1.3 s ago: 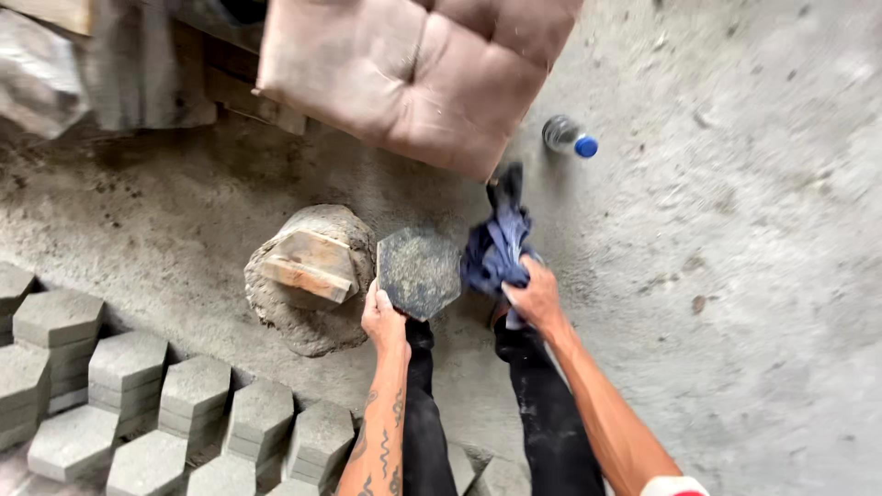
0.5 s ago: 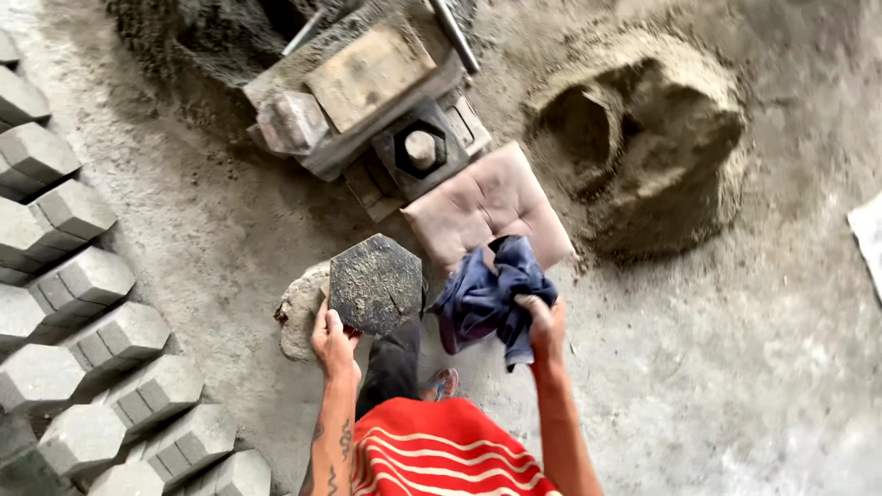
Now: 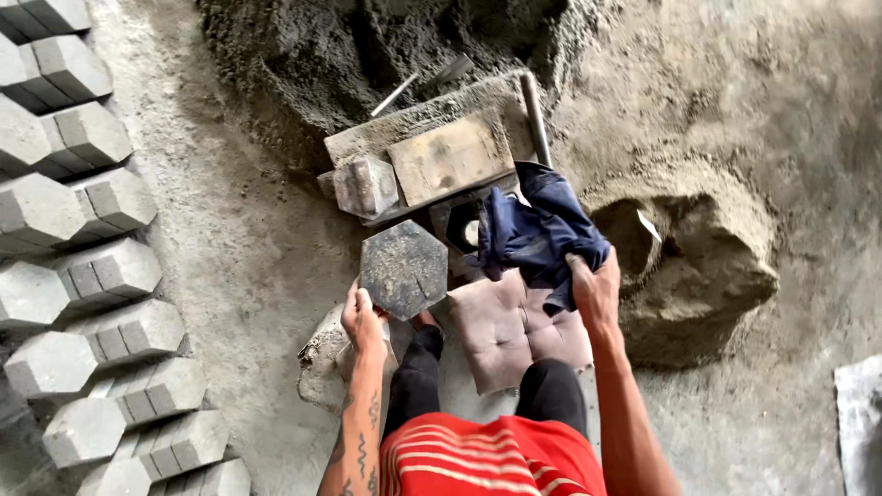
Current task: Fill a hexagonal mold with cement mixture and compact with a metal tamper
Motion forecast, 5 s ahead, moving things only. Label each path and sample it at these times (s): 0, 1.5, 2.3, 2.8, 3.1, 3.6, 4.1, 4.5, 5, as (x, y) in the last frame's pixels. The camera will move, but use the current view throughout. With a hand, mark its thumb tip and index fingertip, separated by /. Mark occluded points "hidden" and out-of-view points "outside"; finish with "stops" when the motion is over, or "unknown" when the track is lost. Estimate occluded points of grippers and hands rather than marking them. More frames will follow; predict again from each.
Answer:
dark hexagonal plate: (404, 270) (426, 183) (443, 162) (443, 158) (441, 161) (440, 157) (440, 160) (436, 159) (444, 159)
navy blue cloth: (540, 234) (491, 170) (504, 182) (466, 170) (470, 168) (470, 175) (473, 169) (470, 164) (486, 200)
left hand: (357, 289)/(355, 276) (391, 196)/(385, 191) (413, 170)/(405, 166) (454, 189)/(419, 162) stops
right hand: (578, 251)/(582, 248) (493, 166)/(502, 144) (505, 186)/(516, 148) (465, 186)/(462, 166) (451, 155)/(454, 143) (459, 180)/(459, 167) (464, 151)/(472, 139) (444, 145)/(446, 131) (484, 213)/(478, 200)

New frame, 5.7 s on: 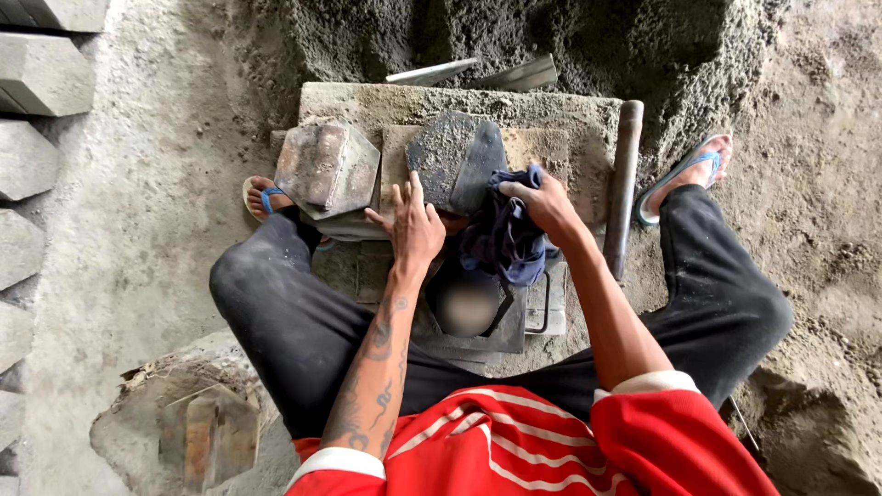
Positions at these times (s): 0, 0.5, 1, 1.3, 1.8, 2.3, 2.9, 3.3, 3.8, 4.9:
dark hexagonal plate: (456, 163) (462, 194) (459, 188) (454, 182) (454, 180) (465, 169) (463, 167) (465, 176) (461, 178) (449, 158)
navy blue cloth: (506, 231) (527, 219) (533, 209) (490, 213) (498, 239) (502, 207) (499, 217) (525, 219) (512, 225) (497, 202)
left hand: (430, 209)/(413, 173) (457, 234)/(417, 167) (455, 228)/(411, 173) (455, 228)/(412, 171) (450, 211)/(413, 182) (464, 222)/(419, 166) (464, 223)/(420, 162) (466, 224)/(411, 175) (476, 231)/(430, 176) (463, 231)/(433, 174)
right hand: (496, 193)/(521, 166) (515, 213)/(535, 193) (512, 158)/(525, 136) (470, 224)/(480, 204) (487, 212)/(502, 202) (495, 208)/(506, 179) (488, 207)/(501, 187) (520, 147)/(541, 148) (514, 177)/(532, 167) (477, 139)/(491, 119)

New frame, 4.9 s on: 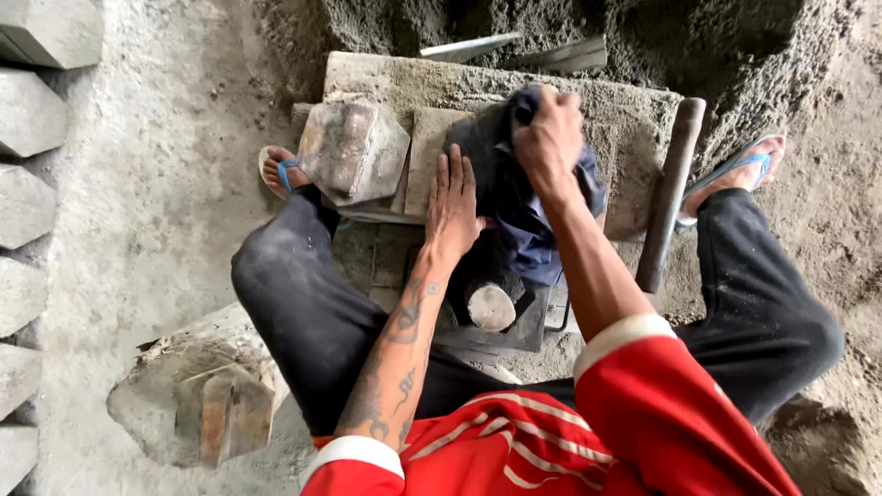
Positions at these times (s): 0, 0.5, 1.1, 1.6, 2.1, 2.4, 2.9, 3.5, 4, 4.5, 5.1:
dark hexagonal plate: (482, 149) (511, 178) (509, 161) (521, 165) (523, 179) (516, 175) (508, 164) (497, 152) (504, 161) (506, 159) (517, 156)
navy blue cloth: (531, 200) (550, 235) (550, 236) (551, 239) (557, 230) (538, 241) (519, 247) (535, 212) (546, 239) (531, 241) (526, 239)
left hand: (490, 227)/(464, 166) (506, 226)/(479, 165) (497, 227)/(479, 169) (507, 220)/(480, 164) (474, 189)/(467, 195) (487, 194)/(485, 182) (487, 216)/(480, 170) (489, 217)/(477, 171) (489, 207)/(474, 160) (477, 181)/(463, 142) (489, 202)/(482, 155)
right hand: (516, 130)/(533, 109) (547, 202)/(562, 169) (514, 205)/(508, 165) (556, 205)/(570, 194) (572, 187)/(591, 182) (542, 201)/(563, 191) (511, 235)/(515, 203) (541, 141)/(560, 116) (554, 189)/(571, 185) (540, 196)/(553, 193) (530, 203)/(536, 177)

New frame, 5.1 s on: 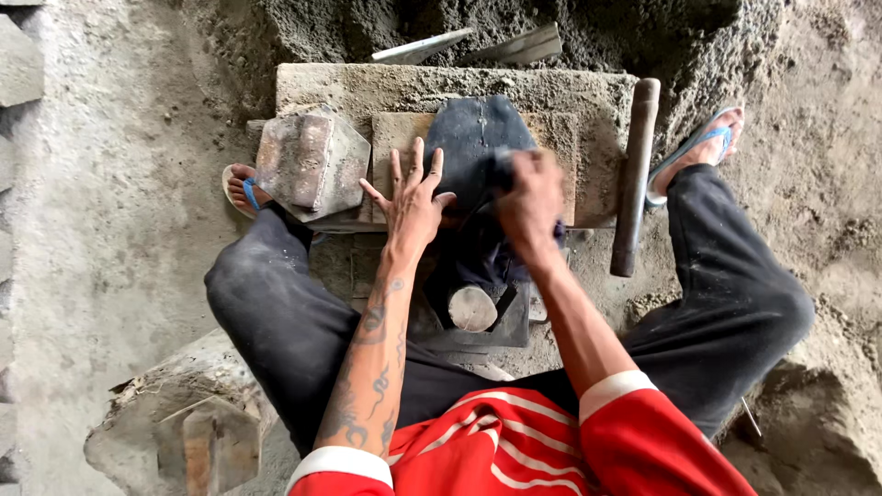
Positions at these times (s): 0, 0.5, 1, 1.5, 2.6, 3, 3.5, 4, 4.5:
dark hexagonal plate: (477, 149) (476, 153) (472, 142) (458, 142) (476, 156) (476, 154) (465, 147) (468, 161) (457, 159)
navy blue cloth: (496, 231) (522, 205) (516, 224) (509, 191) (509, 225) (517, 242) (497, 239) (494, 252) (506, 229)
left hand: (454, 198)/(442, 151) (456, 198)/(440, 154) (454, 199)/(441, 155) (452, 201)/(438, 158) (452, 202)/(438, 159) (454, 198)/(440, 154) (432, 182)/(428, 170) (435, 170)/(427, 139) (443, 223)/(427, 160)
right hand: (496, 195)/(499, 168) (540, 142)/(556, 133) (481, 176)/(485, 156) (500, 113)/(520, 94) (510, 194)/(517, 176) (502, 245)/(510, 232) (500, 191)/(511, 187) (485, 219)/(494, 218) (522, 191)/(537, 185)

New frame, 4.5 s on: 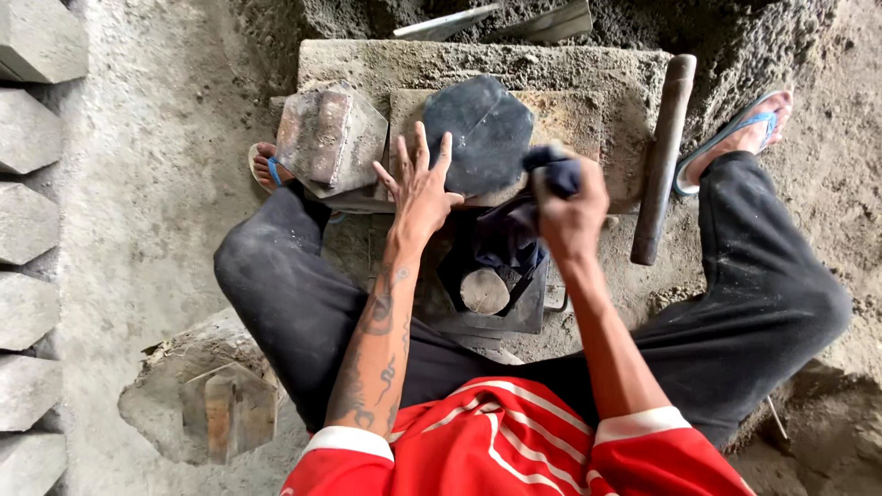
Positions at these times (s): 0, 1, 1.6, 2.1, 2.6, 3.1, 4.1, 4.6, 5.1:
dark hexagonal plate: (477, 136) (466, 124) (473, 130) (490, 147) (472, 136) (494, 142) (496, 143) (499, 141) (488, 138)
navy blue cloth: (524, 209) (506, 202) (514, 196) (525, 210) (512, 199) (531, 223) (530, 204) (519, 220) (525, 205)
left hand: (460, 203)/(447, 137) (462, 193)/(446, 145) (463, 185)/(445, 137) (460, 184)/(443, 143) (455, 198)/(450, 138) (467, 195)/(450, 136) (473, 188)/(459, 138) (477, 186)/(462, 137) (454, 157)/(446, 143)
right hand: (542, 170)/(558, 164) (502, 147)/(496, 115) (543, 123)/(571, 98) (554, 145)/(570, 134) (492, 143)/(499, 119) (537, 204)/(550, 189) (548, 169)/(544, 155) (537, 175)/(548, 174) (553, 155)/(563, 155)

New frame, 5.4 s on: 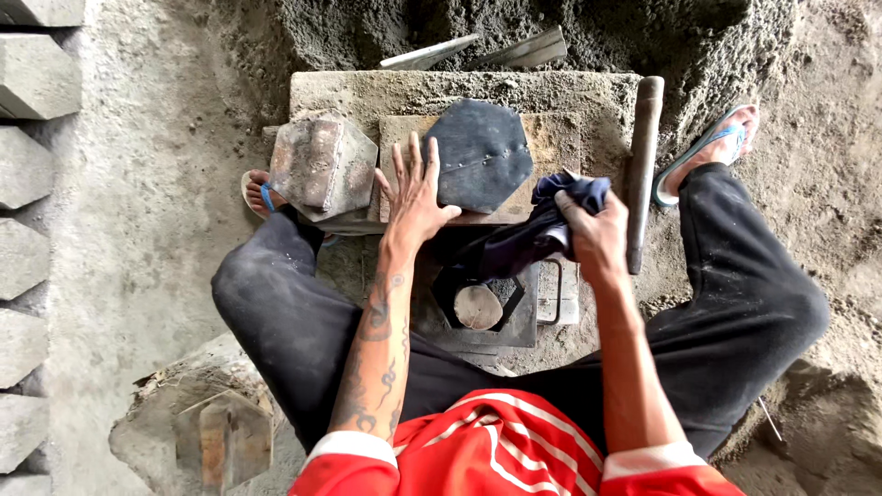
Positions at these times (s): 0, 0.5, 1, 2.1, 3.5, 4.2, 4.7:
navy blue cloth: (544, 223) (512, 212) (561, 212) (509, 187) (494, 255) (516, 228) (533, 196)
left hand: (456, 214)/(430, 139) (472, 230)/(451, 160) (482, 225)/(446, 155) (455, 220)/(421, 144) (426, 216)/(414, 160) (459, 222)/(435, 166) (463, 217)/(420, 165)
right hand: (551, 191)/(563, 194) (491, 205)/(535, 167) (575, 176)/(601, 157) (491, 122)/(509, 98) (485, 284)/(468, 256) (507, 224)/(487, 189) (542, 151)/(554, 116)

